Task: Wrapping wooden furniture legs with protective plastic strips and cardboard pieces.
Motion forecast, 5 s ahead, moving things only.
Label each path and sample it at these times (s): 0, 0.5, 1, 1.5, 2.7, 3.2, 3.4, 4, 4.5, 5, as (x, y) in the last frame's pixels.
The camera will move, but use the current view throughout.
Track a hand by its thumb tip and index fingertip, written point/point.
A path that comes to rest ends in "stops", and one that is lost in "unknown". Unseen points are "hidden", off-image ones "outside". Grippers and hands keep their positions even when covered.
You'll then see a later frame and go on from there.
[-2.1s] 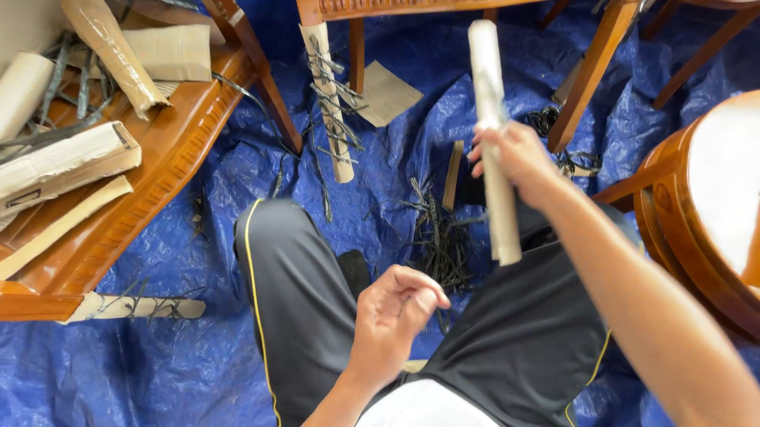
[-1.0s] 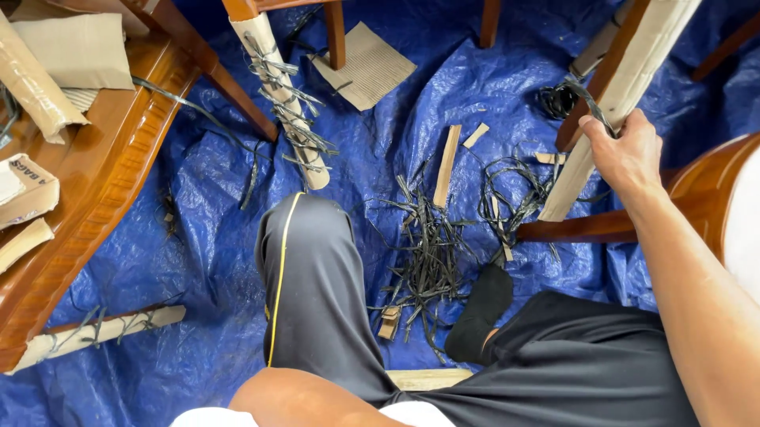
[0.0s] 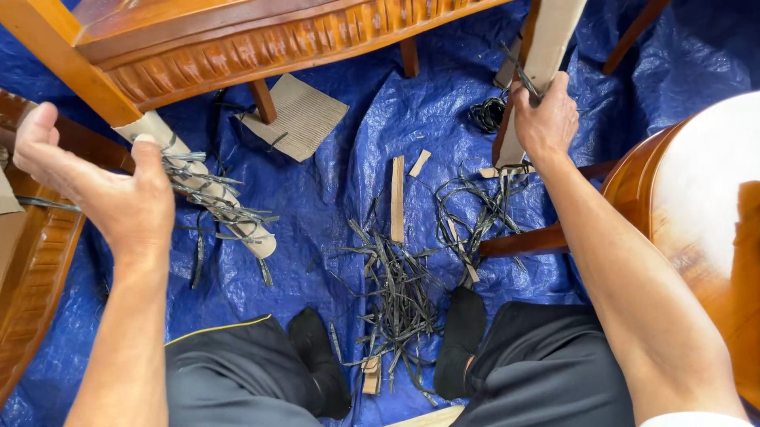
long folded cardboard sleeve: (538, 69) (522, 70) (529, 72) (525, 103) (520, 133) (507, 123) (505, 123) (498, 113) (506, 113) (506, 123)
short black plastic strip: (524, 76) (502, 78) (510, 65) (505, 93) (498, 118) (482, 112) (480, 116) (474, 118) (477, 119) (483, 125)
carved wooden armchair: (303, 33) (303, 33) (306, 33) (324, 42) (323, 30) (294, 25) (300, 32) stops
round wooden side table: (707, 225) (707, 225) (707, 225) (707, 225) (707, 225) (707, 225) (707, 225) (707, 225) (751, 235) outside
left hand: (142, 159)/(68, 122) (175, 162)/(100, 124) (161, 121)/(147, 121) (163, 124)/(147, 122) (135, 103)/(118, 97) (166, 93)/(72, 77) (303, 98)/(270, 68) (499, 223)/(499, 186) (561, 247)/(555, 242) (587, 233)/(579, 193)
right hand: (520, 85)/(547, 88) (496, 85)/(530, 84) (505, 80)/(516, 71) (506, 106)/(515, 101) (498, 132)/(524, 123) (479, 122)/(519, 118) (488, 123)/(522, 114) (476, 125)/(514, 109) (485, 121)/(519, 110) (486, 127)/(521, 119)

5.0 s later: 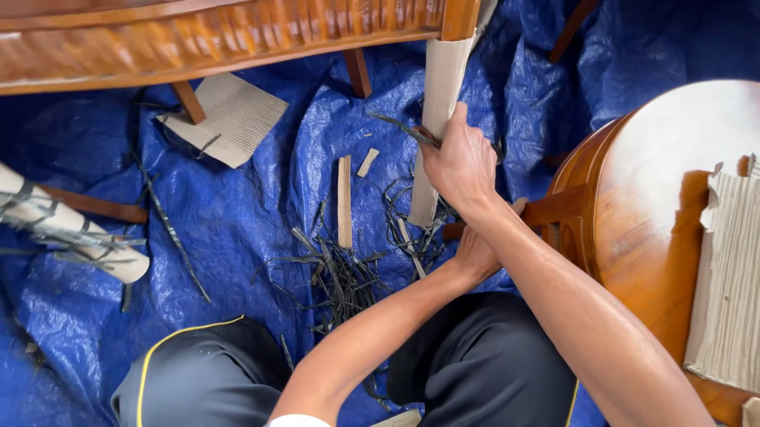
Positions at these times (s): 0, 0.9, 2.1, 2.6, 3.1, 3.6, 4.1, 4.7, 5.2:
long folded cardboard sleeve: (437, 128) (426, 145) (413, 133) (413, 133) (416, 121) (409, 122) (410, 127) (414, 129) (407, 149)
short black plastic strip: (413, 130) (430, 137) (399, 95) (392, 85) (395, 64) (382, 66) (405, 78) (446, 77) (390, 61)
round wooden side table: (689, 231) (657, 218) stops
left hand: (528, 238)/(519, 196) (451, 101)/(425, 88) (425, 93)/(397, 64) (407, 88)/(393, 67) (393, 59)/(395, 55) (383, 48)/(374, 65) (400, 68)/(393, 81) (412, 88)/(399, 105) (428, 93)/(413, 106)
right hand: (415, 133)/(452, 123) (423, 141)/(459, 120) (438, 55)/(445, 47) (394, 71)/(399, 72) (401, 55)/(406, 49) (398, 67)/(453, 40) (426, 58)/(444, 59) (457, 69)/(439, 58) (417, 71)/(416, 64)

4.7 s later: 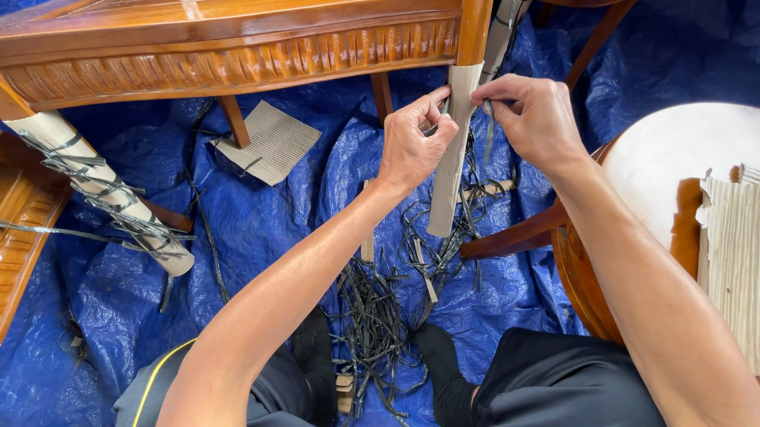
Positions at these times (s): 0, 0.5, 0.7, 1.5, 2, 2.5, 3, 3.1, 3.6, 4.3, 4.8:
long folded cardboard sleeve: (452, 152) (449, 167) (452, 175) (461, 163) (455, 160) stops
short black plastic strip: (481, 109) (434, 94) (454, 106) (469, 112) (469, 97) (464, 102) (464, 102) (467, 103) (466, 99) stops
left hand: (451, 118)/(438, 132) (467, 121)/(453, 132) (474, 115)/(455, 124) (465, 112)/(461, 100) (468, 83)/(471, 106) (463, 101)/(458, 103) (440, 110)/(434, 113) (446, 116)/(440, 117) (443, 90)/(427, 105) (452, 98)/(438, 98) (464, 125)/(446, 114)
right hand: (491, 103)/(476, 93) (456, 104)/(456, 98) (462, 121)/(454, 103) (469, 109)/(467, 103) (468, 101)/(477, 102) (479, 95)/(491, 98) (493, 92)/(504, 94) (492, 96)/(500, 98) (502, 88)/(502, 95) (479, 95)/(485, 100) (474, 115)/(477, 109)

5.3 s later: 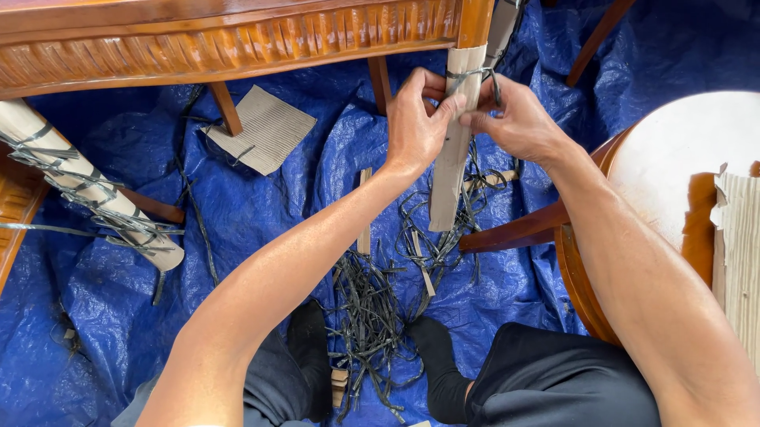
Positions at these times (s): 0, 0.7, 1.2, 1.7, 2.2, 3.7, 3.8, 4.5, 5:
short black plastic strip: (470, 74) (460, 76) (466, 72) (458, 75) (472, 92) (475, 75) (474, 76) (466, 73) (459, 74)
left hand: (463, 94)/(447, 91) (442, 78)/(424, 96) (438, 70)/(422, 92) (446, 74)/(427, 93) (491, 94)/(471, 86) (465, 85)/(461, 74) (464, 85)/(460, 73) (461, 88)/(431, 101) (461, 89)/(453, 84)
right hand: (459, 121)/(466, 104) (486, 64)/(484, 76) (481, 69)/(473, 85) (475, 69)/(476, 71) (472, 89)/(472, 82) (474, 68)/(482, 66) (473, 70)/(479, 68) (471, 77)/(468, 82) (463, 77)/(463, 77)

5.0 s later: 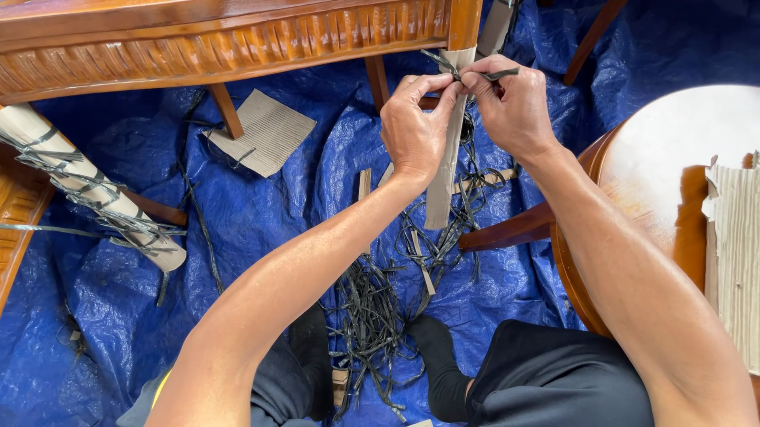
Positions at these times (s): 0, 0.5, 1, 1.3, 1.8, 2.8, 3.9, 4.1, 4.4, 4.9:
bundle of black plastic strips: (469, 123) (469, 123) (469, 123) (469, 123) (469, 123) (486, 140) (581, 111) (630, 97) (591, 135) (520, 201)
left hand: (462, 87)/(454, 82) (459, 87)/(449, 88) (466, 88)/(450, 87) (466, 89)/(459, 80) (435, 91)/(426, 88) (338, 225)/(339, 213) (523, 203)/(500, 86) (550, 242)/(535, 185) (378, 123)/(374, 158) (449, 133)/(431, 105)
right hand: (464, 75)/(464, 75) (460, 76)/(468, 76) (456, 75)/(468, 74) (456, 75)/(461, 66) (490, 48)/(499, 62) (461, 126)/(500, 104) unknown

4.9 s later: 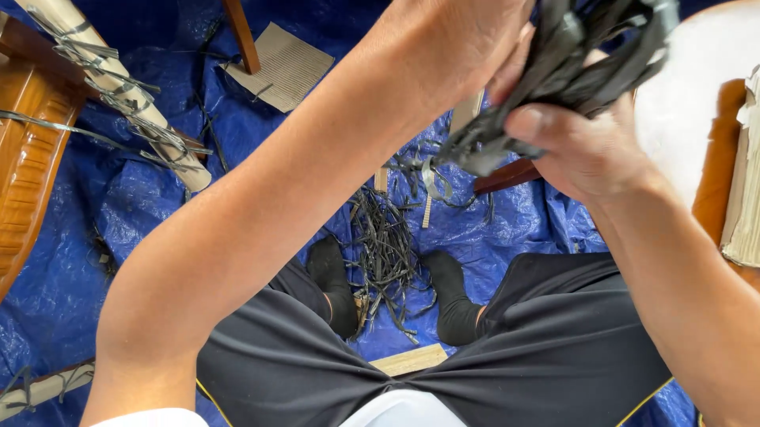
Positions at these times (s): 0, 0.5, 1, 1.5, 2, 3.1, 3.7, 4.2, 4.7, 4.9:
bundle of black plastic strips: (576, 65) (698, 53) (650, 38) (476, 95) (583, 64) (639, 59) (479, 81) (407, 146) (464, 81) (364, 101)
left hand: outside (505, 283)/(509, 233) (102, 86)/(106, 127) outside/(424, 88) (490, 235)/(455, 153) (473, 237)/(466, 259) (283, 130)/(300, 183) (388, 152)/(378, 168) (314, 205)/(349, 178) (317, 222)/(343, 202)
right hand: (513, 123)/(508, 86) (758, 26)/outside (596, 53)/(603, 57) (420, 202)/(414, 153) (554, 76)/(545, 76) (621, 46)/(605, 53) (467, 115)/(459, 91) (378, 219)/(375, 194) (430, 119)/(417, 89) (370, 144)/(341, 105)

